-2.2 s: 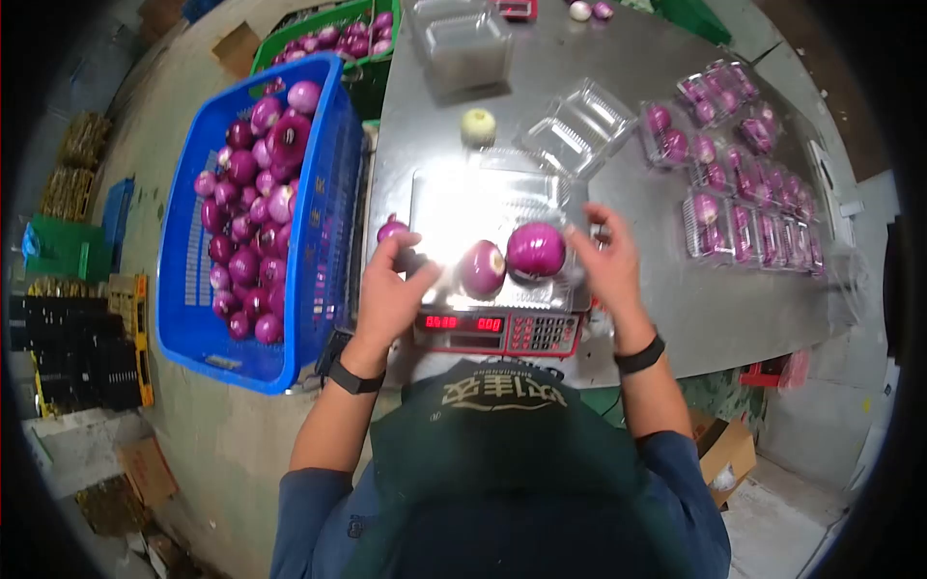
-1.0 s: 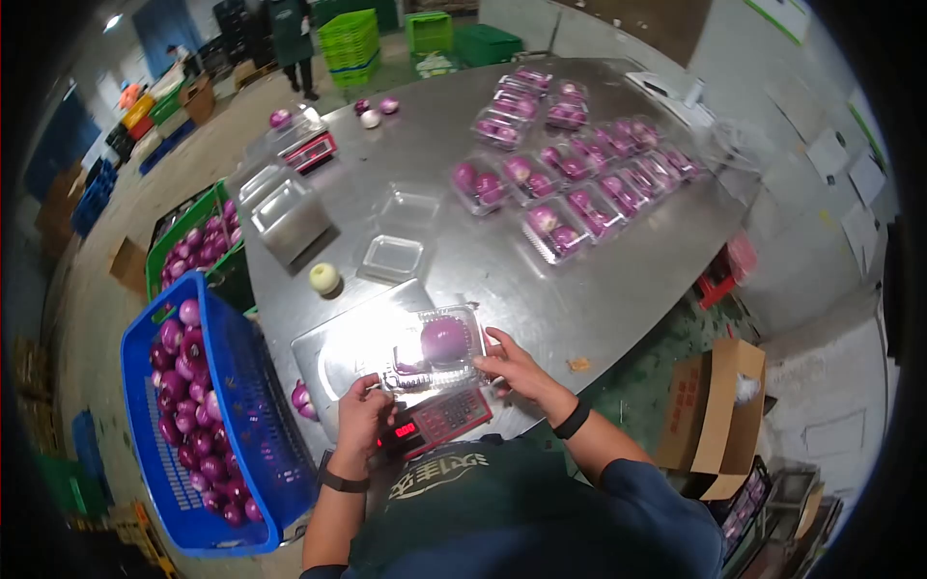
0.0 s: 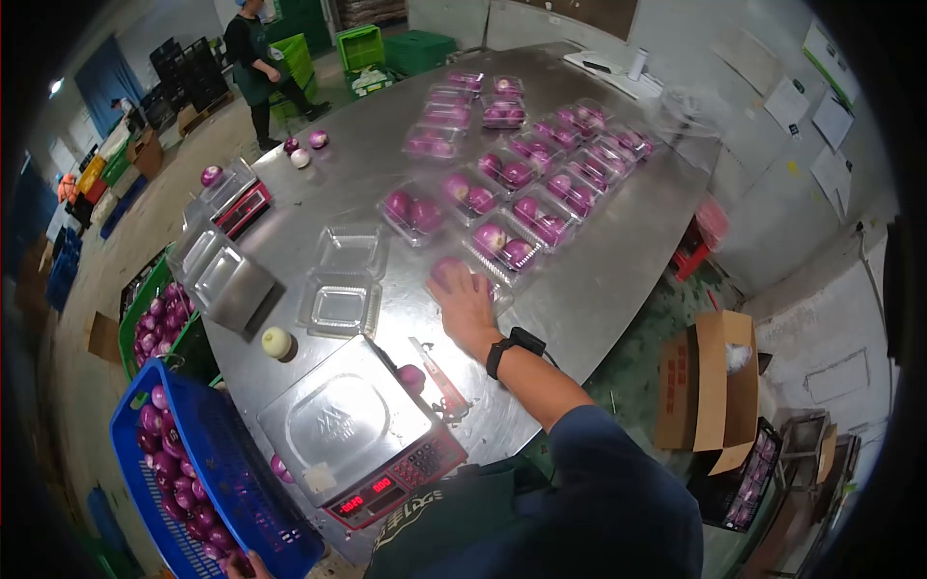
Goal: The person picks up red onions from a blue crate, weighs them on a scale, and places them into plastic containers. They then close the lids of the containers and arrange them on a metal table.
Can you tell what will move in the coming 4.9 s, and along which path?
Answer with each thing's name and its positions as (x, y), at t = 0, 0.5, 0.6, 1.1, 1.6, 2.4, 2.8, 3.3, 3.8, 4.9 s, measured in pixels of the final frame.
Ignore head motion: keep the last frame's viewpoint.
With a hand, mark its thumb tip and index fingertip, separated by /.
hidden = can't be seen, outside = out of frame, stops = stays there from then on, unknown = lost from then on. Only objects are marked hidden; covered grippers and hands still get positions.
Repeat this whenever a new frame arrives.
clear plastic clamshell container: (461, 284) (484, 254) stops
clear container packed with onions: (411, 214) (411, 214) (411, 214) (410, 209) (426, 204) (447, 192) stops
clear plastic clamshell container: (345, 281) (345, 281) (345, 281) (345, 281) (345, 281) (345, 282) (347, 277) (345, 276) (320, 410) (322, 409)
red onion: (448, 274) (470, 249) (474, 243) stops
red onion: (472, 287) (494, 256) (498, 253) stops
red onion: hidden hidden hidden hidden hidden hidden hidden (203, 517) (176, 526) outside
left hand: (250, 551)/(235, 553) (273, 545)/(257, 552) (273, 546)/(256, 555) (267, 540)/(254, 552) (267, 540)/(257, 553) (272, 553)/(264, 555) (194, 565)/(191, 568) (210, 512)/(194, 514) (182, 533)/(168, 505) outside/(254, 558)
right hand: (449, 306)/(432, 278) (478, 273)/(461, 248) (472, 279)/(461, 246) (385, 235)/(380, 211) (420, 227)/(406, 208) (323, 332)/(333, 329) (329, 327)/(337, 323) (329, 317)/(334, 313) (315, 488)/(298, 466) (306, 497)/(313, 496)

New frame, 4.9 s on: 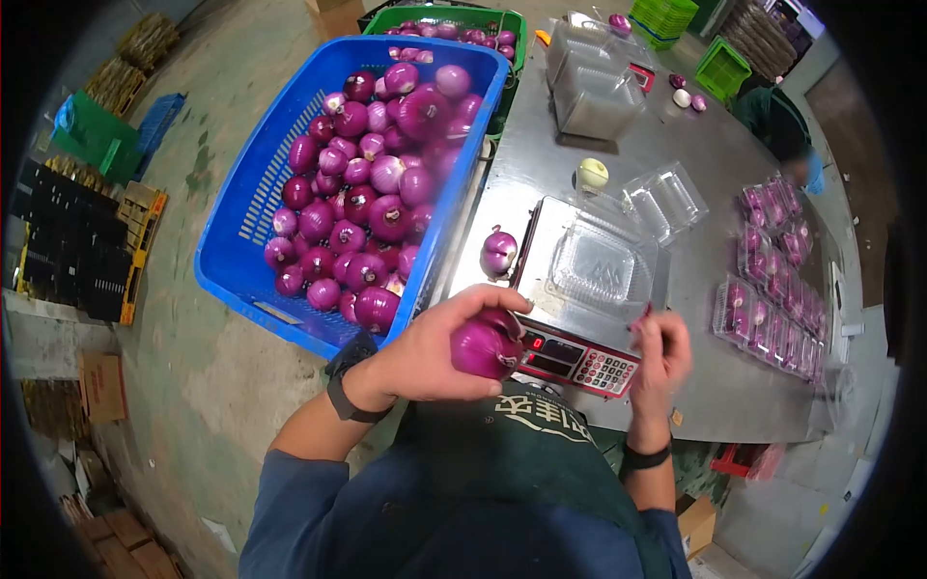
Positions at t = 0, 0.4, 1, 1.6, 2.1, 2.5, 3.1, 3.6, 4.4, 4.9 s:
red onion: (485, 346) (537, 343) (612, 334) (625, 329) (656, 323) (663, 298) (640, 272) (617, 317) stops
red onion: (498, 252) (498, 252) (498, 252) (498, 252) (501, 249) (504, 247) (600, 263) (585, 290) (579, 302) (579, 302)
left hand: (497, 392)/(520, 313) (542, 387)/(554, 309) (355, 220)/(337, 211) (404, 275)/(406, 248) (507, 222)/(511, 205) (498, 271)/(507, 240) (607, 286)/(612, 246) (596, 307)/(593, 275) (358, 174)/(348, 163) (306, 181)/(300, 173)
right hand: (646, 322)/(643, 326) (628, 381)/(614, 348) (640, 317)/(601, 286) (650, 307)/(623, 283) (658, 327)/(669, 286) (655, 306)/(688, 273) (637, 289)/(653, 252) (660, 305)/(669, 295) (655, 313)/(661, 304) (659, 312)/(662, 305)

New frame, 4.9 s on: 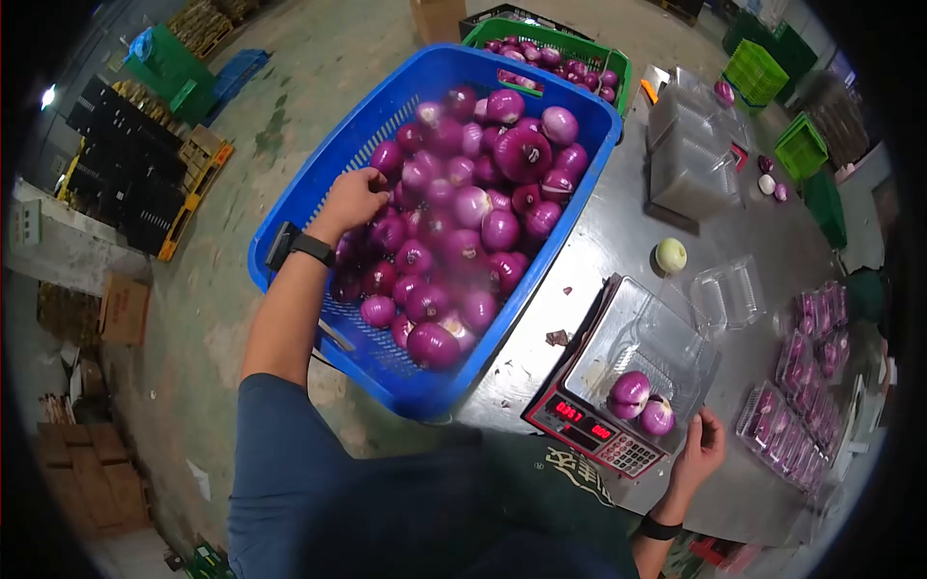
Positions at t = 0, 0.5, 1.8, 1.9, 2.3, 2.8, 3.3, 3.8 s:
clear plastic clamshell container: (652, 373) (652, 373) (652, 373) (652, 373) (653, 373) (654, 393) (684, 401) (754, 385)
red onion: (656, 417) (656, 417) (656, 417) (656, 417) (656, 417) (656, 416) (679, 420) (736, 396)
red onion: (629, 394) (629, 394) (629, 394) (629, 394) (629, 394) (634, 388) (663, 391) (747, 362)
red onion: hidden (418, 173) (667, 379) (667, 379) (667, 379) (674, 383) (701, 391) (763, 381)
left hand: (386, 197)/(381, 186) (414, 190)/(422, 163) (614, 390)/(608, 368) (601, 390)/(593, 371) (602, 415)/(594, 398) (606, 406)/(602, 399) (642, 400)/(647, 377) (729, 340)/(728, 318)
right hand: (697, 420)/(701, 413) (692, 427)/(696, 423) (714, 406)/(719, 400) (724, 399)/(725, 394) (713, 353)/(716, 343) (669, 452)/(691, 416) (689, 452)/(697, 431) (768, 399)/(751, 392)

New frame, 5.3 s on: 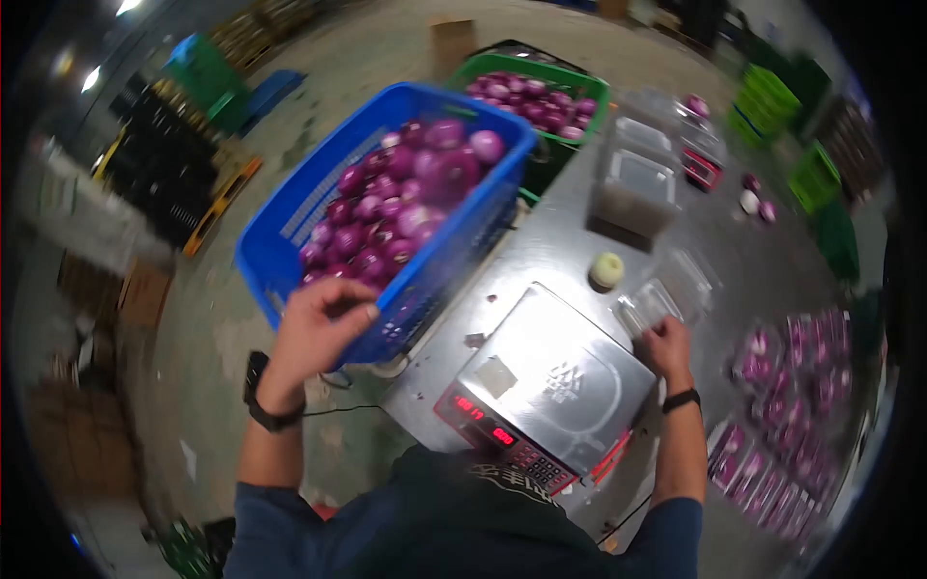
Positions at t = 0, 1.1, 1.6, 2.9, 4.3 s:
clear plastic clamshell container: (665, 297) (564, 381) stops
red onion: hidden hidden (356, 221) (510, 396) (566, 424)
red onion: hidden hidden hidden (377, 228) (519, 399)
left hand: (374, 313)/(372, 299) (353, 241)/(357, 226) (336, 219)/(369, 203) (365, 255)/(386, 200) (515, 425)/(533, 387)
right hand: (649, 331)/(658, 334) (487, 416)/(509, 397) (416, 356)/(475, 297) (509, 407)/(548, 389) (536, 443)/(595, 417)

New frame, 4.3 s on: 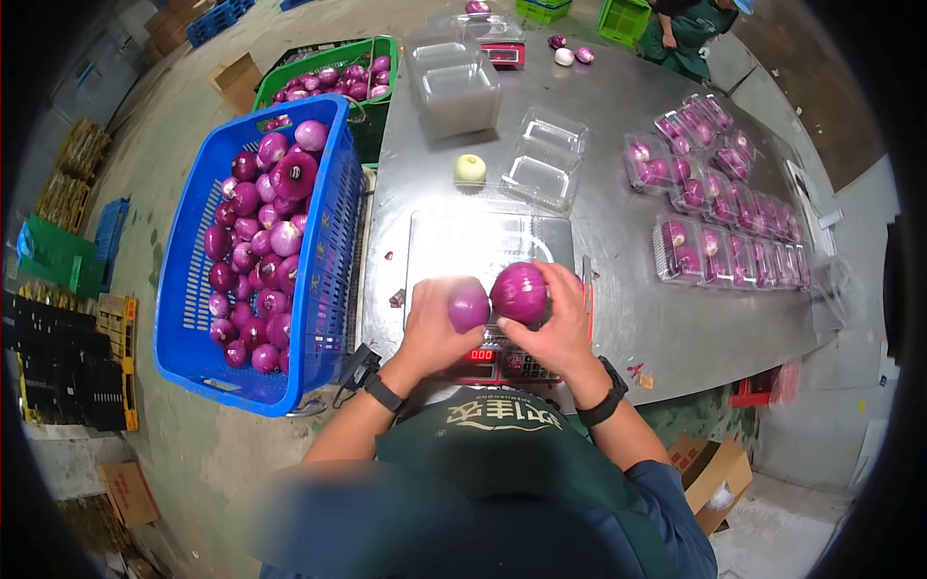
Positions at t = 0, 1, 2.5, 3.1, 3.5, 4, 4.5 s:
clear plastic clamshell container: (495, 282) (493, 304) (637, 242) stops
red onion: (519, 292) (516, 296) (645, 256) stops
red onion: (465, 304) (468, 304) (635, 231) stops
left hand: (479, 327)/(468, 282) (434, 346)/(432, 339) (339, 316)/(328, 301) (267, 366)/(256, 364) (271, 363)/(261, 366) (225, 337)/(216, 337) (290, 245)/(270, 224)
right hand: (506, 322)/(536, 265) (547, 365)/(542, 292) (623, 272)/(655, 240) (582, 204)/(589, 187) (516, 187)/(521, 188) (517, 192)/(527, 191) (515, 179)/(529, 183)

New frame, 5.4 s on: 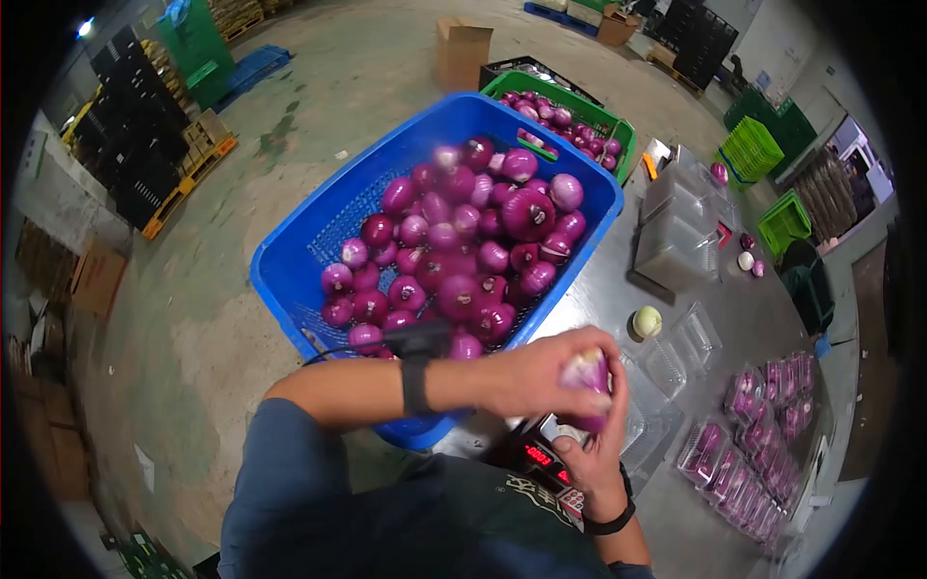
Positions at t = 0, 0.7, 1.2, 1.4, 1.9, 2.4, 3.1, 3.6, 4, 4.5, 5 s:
clear plastic clamshell container: (637, 420) (637, 420) (637, 420) (637, 420) (637, 420) (637, 420) (637, 420) (643, 431) (626, 435) (647, 463) (679, 478)
red onion: (585, 385) (563, 420) (600, 465) (571, 470) (543, 456) (648, 475) (649, 436) (653, 442) (638, 446) (657, 476) (687, 484)
red onion: hidden hidden (430, 178) (458, 180) (479, 189) (620, 383) (617, 428) (623, 429) (619, 429) (642, 457) (682, 467)
left hand: (603, 398)/(610, 355) (539, 363)/(531, 358) (440, 201)/(445, 173) (458, 200)/(464, 164) (471, 204)/(480, 167) (609, 425)/(640, 350) (609, 442)/(623, 402) (589, 436)/(590, 432) (581, 434)/(579, 428) (613, 465)/(615, 446) (635, 466)/(633, 449)
right hand: (558, 438)/(614, 361) (561, 461)/(590, 375) (633, 480)/(604, 424) (613, 468)/(549, 435) (546, 466)/(553, 420) (629, 497)/(663, 455) (654, 450)/(675, 432) (666, 437)/(692, 408) (630, 486)/(638, 473) (645, 510)/(655, 496) (698, 496)/(690, 485)

